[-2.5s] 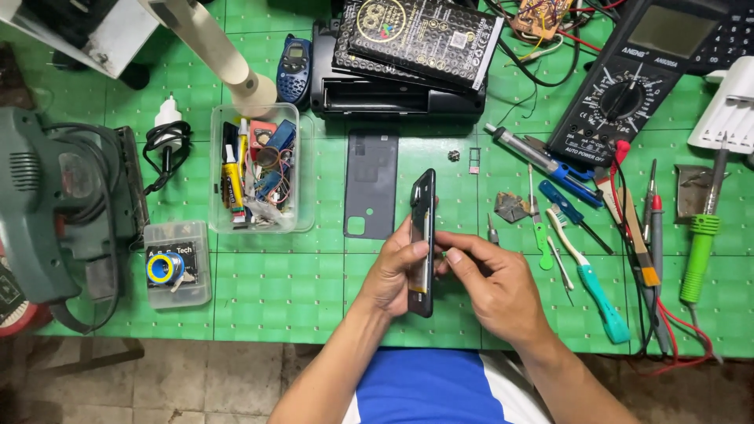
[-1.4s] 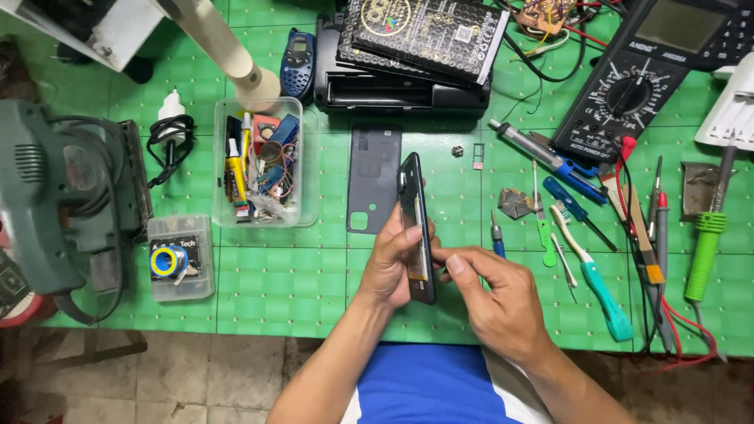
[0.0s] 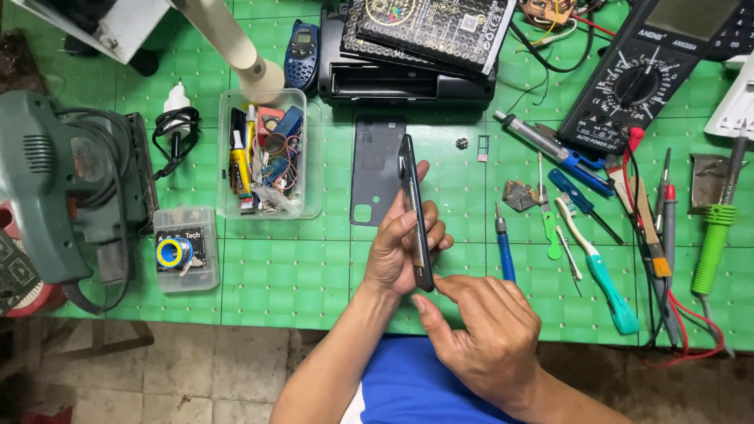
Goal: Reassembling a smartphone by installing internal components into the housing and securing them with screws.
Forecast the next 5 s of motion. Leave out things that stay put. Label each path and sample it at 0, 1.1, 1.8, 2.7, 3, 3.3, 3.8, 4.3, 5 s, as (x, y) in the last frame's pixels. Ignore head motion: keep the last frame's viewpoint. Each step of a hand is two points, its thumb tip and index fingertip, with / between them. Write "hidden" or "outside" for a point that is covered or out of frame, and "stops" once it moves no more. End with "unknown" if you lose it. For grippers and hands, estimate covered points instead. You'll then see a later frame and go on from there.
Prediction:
black smartphone with exposed battery: (417, 213) (408, 213) (427, 198) (426, 205) (422, 200) (419, 204) (418, 202) (416, 205) (412, 199)
left hand: (415, 213)/(423, 165) (422, 221)/(408, 179) (381, 164)/(439, 154) (393, 178)/(437, 173) (386, 178)/(442, 175) (385, 182)/(419, 180) (394, 188)/(414, 188) (401, 196)/(398, 164) (411, 198)/(450, 185)
right hand: (419, 297)/(437, 288) (445, 267)/(448, 270) (484, 236)/(488, 221) (427, 254)/(430, 247) (450, 253)/(457, 249) (454, 254)/(465, 247) (423, 217)/(427, 214) (403, 215)/(416, 202) (370, 208)/(387, 175)

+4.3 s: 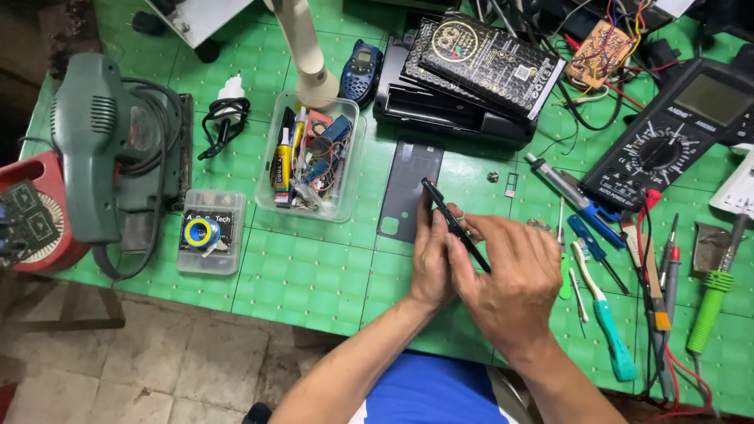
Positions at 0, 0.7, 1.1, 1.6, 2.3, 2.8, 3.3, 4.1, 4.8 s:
black smartphone with exposed battery: (456, 225) (450, 219) (455, 271) (455, 303) (459, 309) stops
small black square camera lens cover: hidden hidden (448, 219) (453, 251) (457, 259) (458, 262) (456, 263) (464, 259) (459, 266)
left hand: (438, 215)/(437, 185) (442, 218)/(478, 213) (415, 223)/(490, 233) (421, 247)/(496, 271) (429, 257)/(494, 281) (434, 260)/(491, 285) (436, 264)/(486, 285) (437, 268)/(488, 295) (441, 276)/(487, 302)
right hand: (452, 231)/(466, 221) (421, 220)/(444, 192) (526, 263)/(533, 232) (482, 256)/(485, 219) (463, 267)/(460, 245) (464, 272)/(464, 243) (468, 267)/(469, 245) stops

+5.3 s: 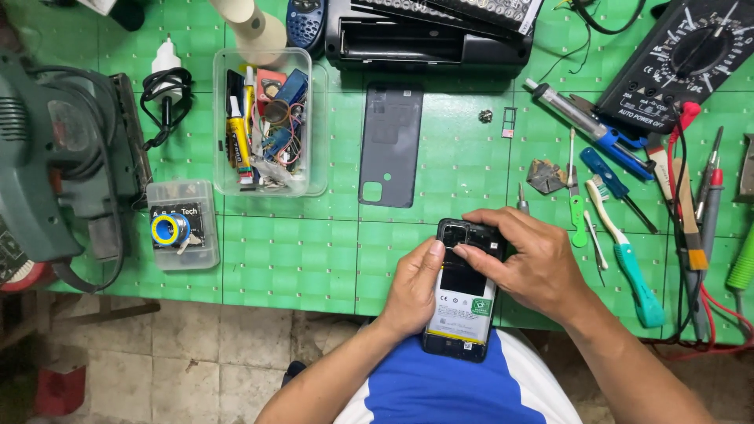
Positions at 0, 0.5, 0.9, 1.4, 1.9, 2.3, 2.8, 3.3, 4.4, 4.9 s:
left hand: (436, 246)/(460, 258) (436, 245)/(451, 271) (440, 244)/(453, 273) (443, 242)/(456, 273) (445, 249)/(458, 271) (440, 252)/(454, 275) (435, 248)/(446, 278) stops
right hand: (461, 246)/(465, 219) (467, 251)/(468, 221) (485, 231)/(465, 216) (479, 237)/(468, 218) (465, 237)/(460, 218) (465, 239)/(460, 220) (455, 242)/(455, 220) (457, 246)/(452, 223) (465, 238)/(468, 219) (466, 219)/(466, 216)

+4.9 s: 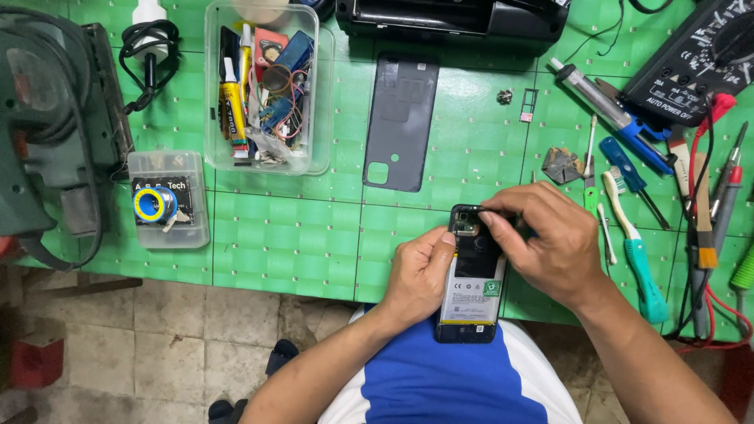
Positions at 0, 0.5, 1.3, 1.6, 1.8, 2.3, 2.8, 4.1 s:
small black square camera lens cover: (481, 217) (472, 220) (480, 206) (487, 193) (490, 189) (513, 204) (509, 209) (476, 218)
left hand: (448, 234)/(455, 265) (446, 239)/(467, 250) (454, 239)/(474, 236) (455, 237)/(477, 236) (456, 238)/(478, 233) (460, 237)/(472, 218) stops
right hand: (486, 210)/(485, 206) (487, 235)/(481, 233) (494, 200)/(493, 198) (503, 191)/(499, 189) (505, 184)/(501, 184) (522, 220)/(535, 217) (515, 226)/(528, 220) (483, 239)/(478, 230)

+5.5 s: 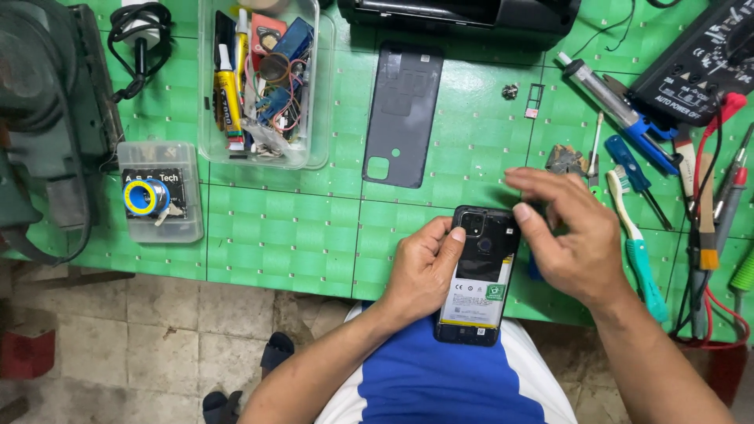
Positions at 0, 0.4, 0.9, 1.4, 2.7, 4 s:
black smartphone with exposed battery: (477, 276) (478, 276) (477, 277) (477, 279) (436, 224) (470, 239)
small black square camera lens cover: (472, 224) (472, 223) (471, 223) (471, 221) (414, 167) (458, 183)
blue precision screwdriver with silver tip: (533, 269) (533, 269) (533, 269) (533, 269) (536, 238) (559, 224)
left hand: (462, 231)/(473, 237) (458, 229)/(475, 235) (456, 231)/(476, 234) (457, 234)/(475, 230) (411, 183)/(417, 174) (452, 193)/(460, 182)
right hand: (518, 208)/(511, 182) (493, 219)/(487, 199) (481, 206)/(470, 208) (469, 220)/(474, 209) (514, 253)/(549, 233) (494, 255)/(507, 218)

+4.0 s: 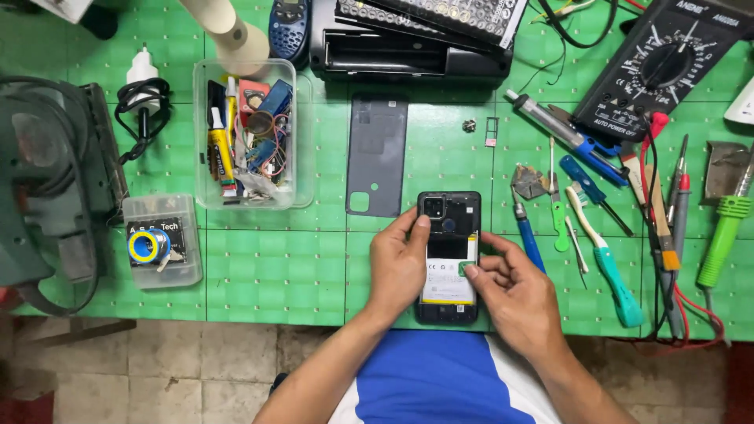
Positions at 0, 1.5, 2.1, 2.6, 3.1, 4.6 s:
black smartphone with exposed battery: (449, 258) (445, 239) stops
small black square camera lens cover: (434, 207) (430, 190) stops
small magnet with screws: (469, 126) (469, 126) (469, 126) (469, 126) (472, 127) (451, 157)
left hand: (425, 217)/(433, 207) (404, 252)/(407, 233) (414, 259)/(409, 233) (339, 232)/(351, 225) (309, 221)/(325, 222) (445, 151)/(445, 150)
right hand: (470, 270)/(480, 236) (463, 247)/(476, 225) (459, 254)/(474, 223) (522, 225)/(522, 210) (483, 144)/(478, 117) (460, 150)/(454, 148)

